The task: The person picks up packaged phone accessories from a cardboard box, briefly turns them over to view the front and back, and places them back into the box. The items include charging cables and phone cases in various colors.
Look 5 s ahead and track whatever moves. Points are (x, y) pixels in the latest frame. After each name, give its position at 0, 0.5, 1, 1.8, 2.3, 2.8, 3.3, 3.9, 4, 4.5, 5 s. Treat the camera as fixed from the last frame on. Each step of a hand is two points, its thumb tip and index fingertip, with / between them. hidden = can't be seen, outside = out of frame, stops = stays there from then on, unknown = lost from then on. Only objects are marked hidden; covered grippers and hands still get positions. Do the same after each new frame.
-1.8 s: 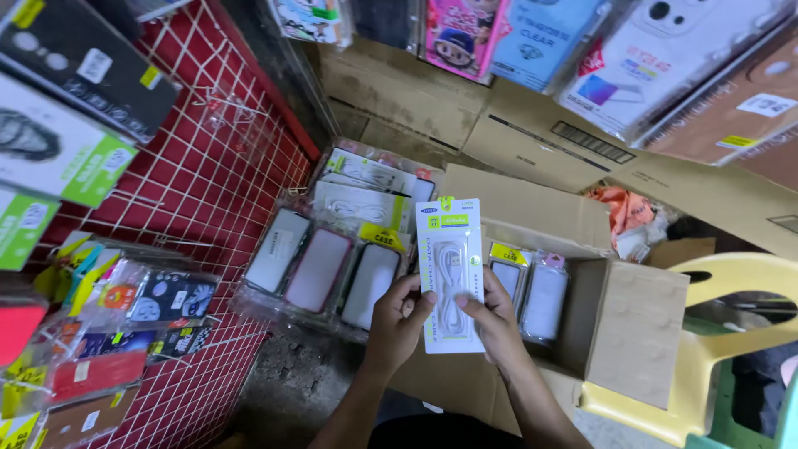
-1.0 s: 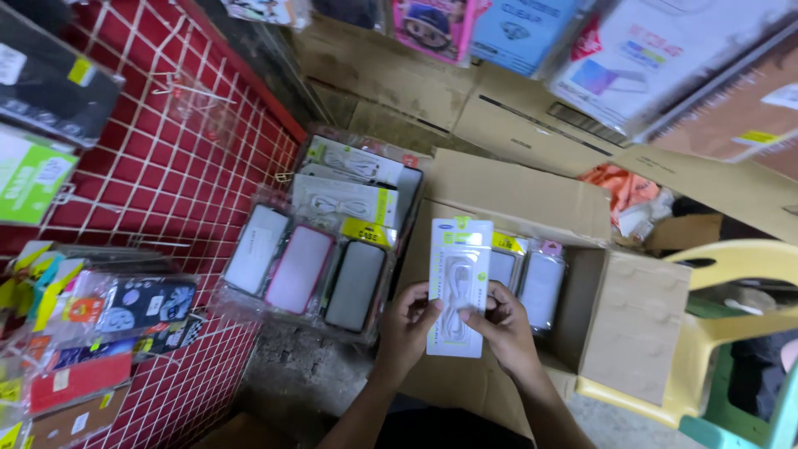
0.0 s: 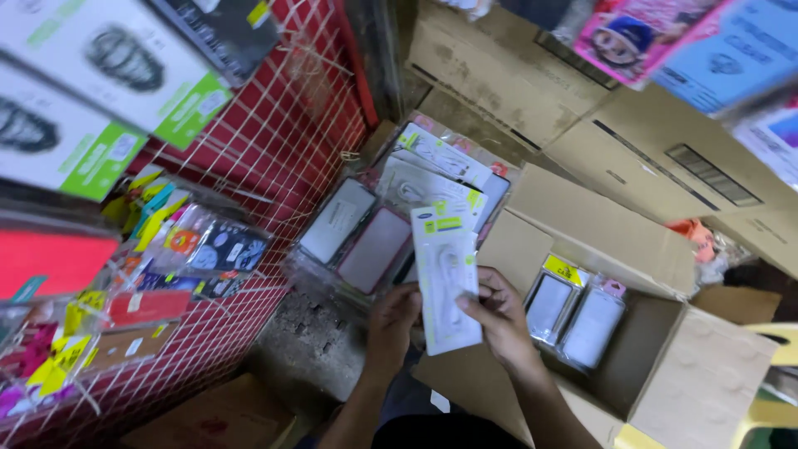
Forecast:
white charging cable pack with blue logo: (446, 278) (580, 308) (577, 307) (496, 271) (494, 267) hidden hidden hidden hidden hidden hidden
white cable package with lime-green header: (428, 191) (428, 191) (428, 191) (428, 191) (428, 191) (428, 191) (428, 191) (428, 191) (428, 191) (425, 172) (438, 230)
coiled white cable in clear blister: (419, 193) (419, 193) (419, 193) (419, 193) (419, 193) (419, 193) (419, 193) (419, 193) (419, 193) (424, 183) (430, 221)
cardboard box flap: (511, 253) (514, 264) (520, 248) (540, 234) (548, 235) (562, 239) (459, 264) stops
left hand: (418, 295)/(425, 287) (521, 293)/(541, 293) (493, 311)/(500, 299) (482, 302)/(497, 283) (490, 299)/(499, 285) (511, 319)/(546, 294) (456, 359)/(470, 330) (393, 346)/(401, 329) (394, 344)/(401, 328) (398, 334)/(405, 325) (415, 256)/(392, 214)
right hand: (461, 300)/(461, 275) (583, 333)/(598, 315) (580, 331)/(594, 313) (494, 280)/(507, 273) (485, 280)/(504, 281) (536, 287)/(538, 280) (505, 223)/(509, 211) (424, 199)/(428, 162) (424, 198)/(429, 161) (437, 200)/(448, 178) (438, 254)/(436, 226)

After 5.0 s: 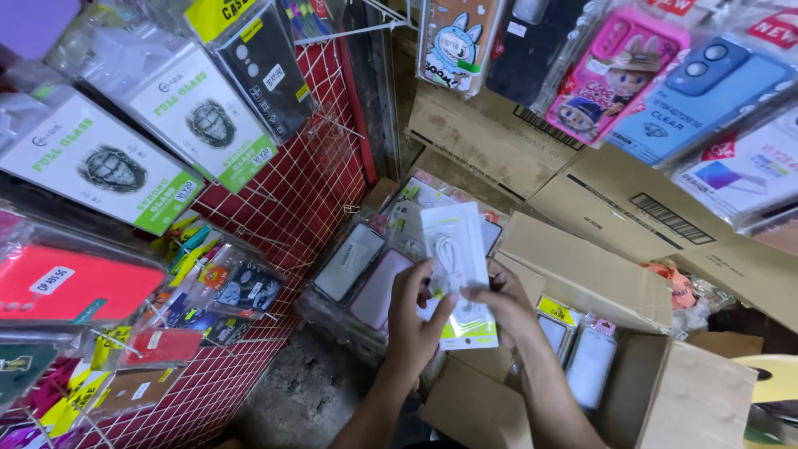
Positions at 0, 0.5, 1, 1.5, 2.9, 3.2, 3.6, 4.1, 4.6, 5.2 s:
white cable package with lime-green header: (458, 276) (456, 279) (441, 285) (455, 284) (452, 307) (462, 291) (475, 282) (474, 316) (469, 316) (489, 283)
coiled white cable in clear blister: (450, 267) (450, 269) (432, 268) (394, 286) (385, 277) (394, 305) (379, 291) (382, 264) (390, 257) (425, 291)
left hand: (452, 296)/(431, 260) (454, 297)/(440, 266) (450, 304)/(428, 276) (372, 297)/(389, 276) (384, 289)/(374, 258) (397, 323)/(392, 296) (377, 304)/(368, 285) (382, 276)/(379, 255) (397, 278)/(394, 249) (422, 312)/(434, 296)
right hand: (466, 296)/(462, 270) (464, 311)/(467, 275) (460, 293)/(448, 279) (490, 287)/(437, 283) (494, 309)/(434, 302) (466, 310)/(462, 285) (460, 305)/(461, 288) (605, 326)/(490, 311) (503, 348)/(444, 323) (504, 327)/(465, 294)

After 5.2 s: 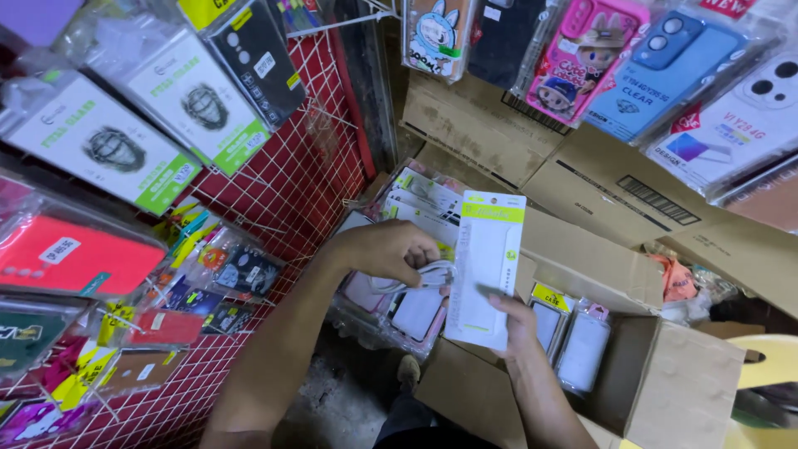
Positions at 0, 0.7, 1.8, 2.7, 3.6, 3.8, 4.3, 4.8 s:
white cable package with lime-green header: (485, 268) (473, 248) (453, 260) (441, 289) (444, 291) (447, 295) stops
coiled white cable in clear blister: (421, 274) (411, 264) (391, 248) (414, 194) (430, 224) (431, 234) (423, 208) (421, 198)
left hand: (415, 287)/(427, 273) (417, 276)/(433, 217) (366, 240)/(367, 233) (402, 180)/(408, 152) (420, 208)/(429, 181) (425, 214)/(438, 186) (414, 193)/(420, 167) (412, 188)/(417, 163)
right hand: (495, 302)/(458, 274) (448, 268)/(450, 245) (458, 274)/(434, 255) (481, 282)/(418, 284) (487, 281)/(423, 279) (487, 281)/(423, 281) (489, 285)/(424, 289) (487, 285)/(423, 289)

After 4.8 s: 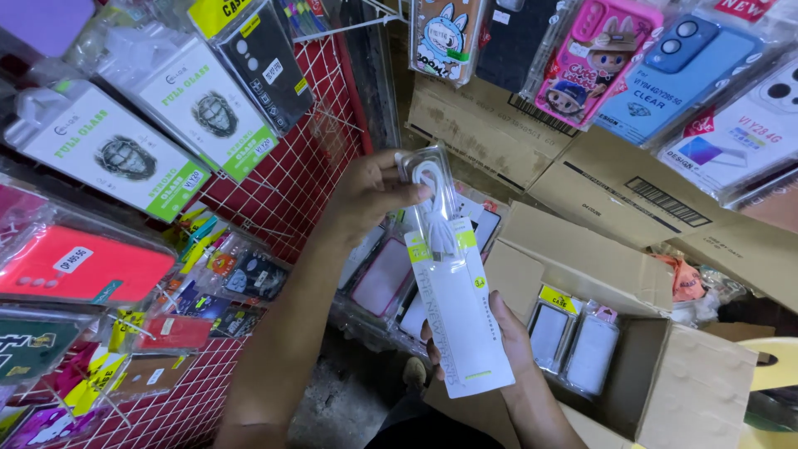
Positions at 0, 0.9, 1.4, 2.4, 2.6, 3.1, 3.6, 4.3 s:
white cable package with lime-green header: (459, 307) (463, 281) (464, 276) (455, 221) (456, 229) (483, 227) (485, 233) (595, 328)
coiled white cable in clear blister: (434, 206) (456, 255) (461, 294) hidden hidden (475, 238) (478, 247) (589, 330)
left hand: (425, 196)/(430, 171) (454, 245)/(456, 209) (459, 288)/(463, 254) (452, 275)/(452, 251) (431, 258)/(449, 251) (493, 305)/(470, 249) (465, 309)/(461, 255) (457, 352)/(462, 344)
right hand: (501, 293)/(436, 297) (507, 267)/(442, 270) (506, 269)/(449, 272) (462, 258)/(474, 217) (465, 264)/(499, 212) (519, 246)/(480, 232) (523, 242)/(472, 227) (589, 337)/(604, 324)

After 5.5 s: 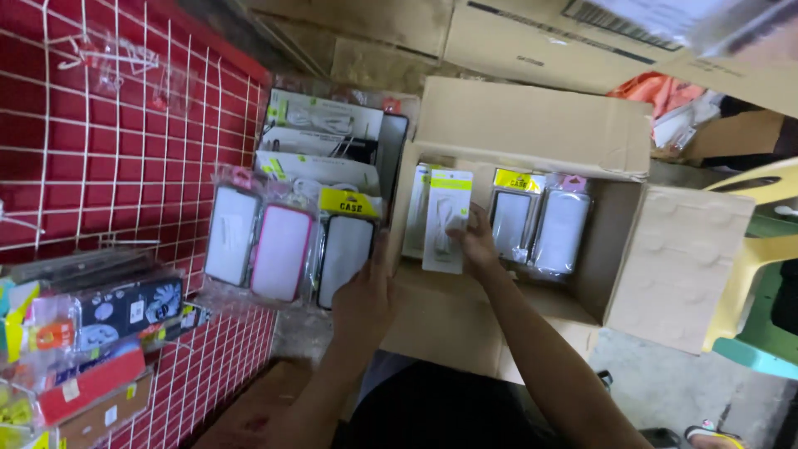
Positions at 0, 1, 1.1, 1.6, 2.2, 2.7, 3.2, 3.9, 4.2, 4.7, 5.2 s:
phone case with white insert and label: (232, 234) (232, 234) (232, 234) (232, 234) (232, 234) (232, 234) (232, 234) (239, 211) (240, 209) (246, 218) (244, 241)
clear plastic sleeve with pink tab: (233, 226) (233, 226) (233, 226) (233, 226) (233, 226) (233, 226) (233, 226) (240, 204) (241, 202) (247, 208) (241, 226)
cardboard box flap: (399, 212) (402, 209) (412, 216) (363, 247) stops
left hand: (389, 278)/(380, 231) (417, 274)/(394, 233) (410, 278)/(383, 237) (287, 302)/(279, 286) (290, 348)/(294, 339) (282, 355)/(284, 343) (295, 349)/(294, 334) (241, 222)/(196, 195) (243, 222)/(197, 198) (234, 214)/(216, 196) (206, 244)/(193, 208)
right hand: (453, 232)/(463, 204) (455, 215)/(461, 198) (466, 213)/(471, 201) (430, 181)/(431, 170) (314, 180)/(308, 160) (307, 185)/(296, 155) (323, 192)/(320, 181) (323, 209)/(316, 186) (323, 211)/(321, 190) (323, 229)/(316, 206) (283, 227)/(260, 216)

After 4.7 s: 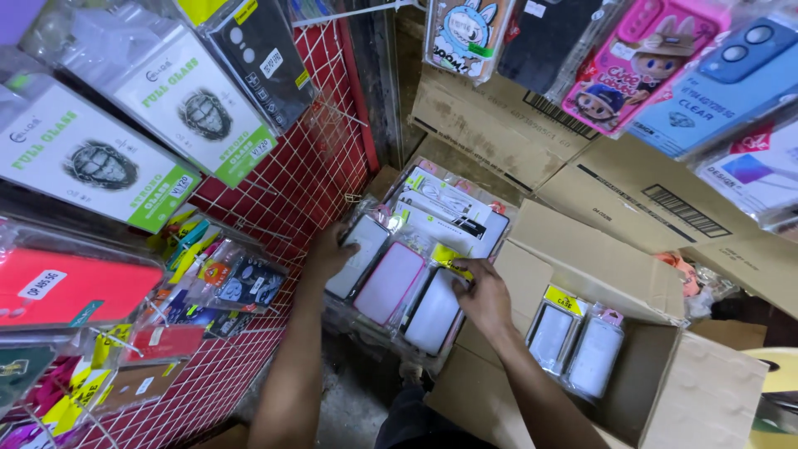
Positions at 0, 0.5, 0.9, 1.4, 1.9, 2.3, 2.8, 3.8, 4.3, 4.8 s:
phone case with white insert and label: (357, 254) (406, 266) (476, 273) (483, 271) (457, 372) (457, 378) (457, 382) (460, 352) (456, 337) (468, 345)
clear plastic sleeve with pink tab: (362, 247) (409, 255) (482, 258) (523, 262) (573, 243) (561, 251) (562, 243) (533, 269) (509, 296) (578, 293)
left hand: (359, 247)/(349, 229) (403, 256)/(391, 228) (487, 298)/(474, 267) (495, 330)/(473, 264) (447, 432)/(458, 367) (441, 440)/(456, 378) (440, 440)/(457, 382) (446, 410)/(460, 353) (456, 402)/(462, 342) (468, 411)/(477, 352)
right hand: (455, 283)/(457, 263) (460, 266)/(432, 253) (516, 275)/(475, 266) (539, 281)/(517, 268) (587, 263)/(551, 255) (588, 267)/(546, 256) (552, 288)/(547, 281) (549, 303)/(526, 300) (535, 315)/(510, 299) (518, 350)/(508, 307)

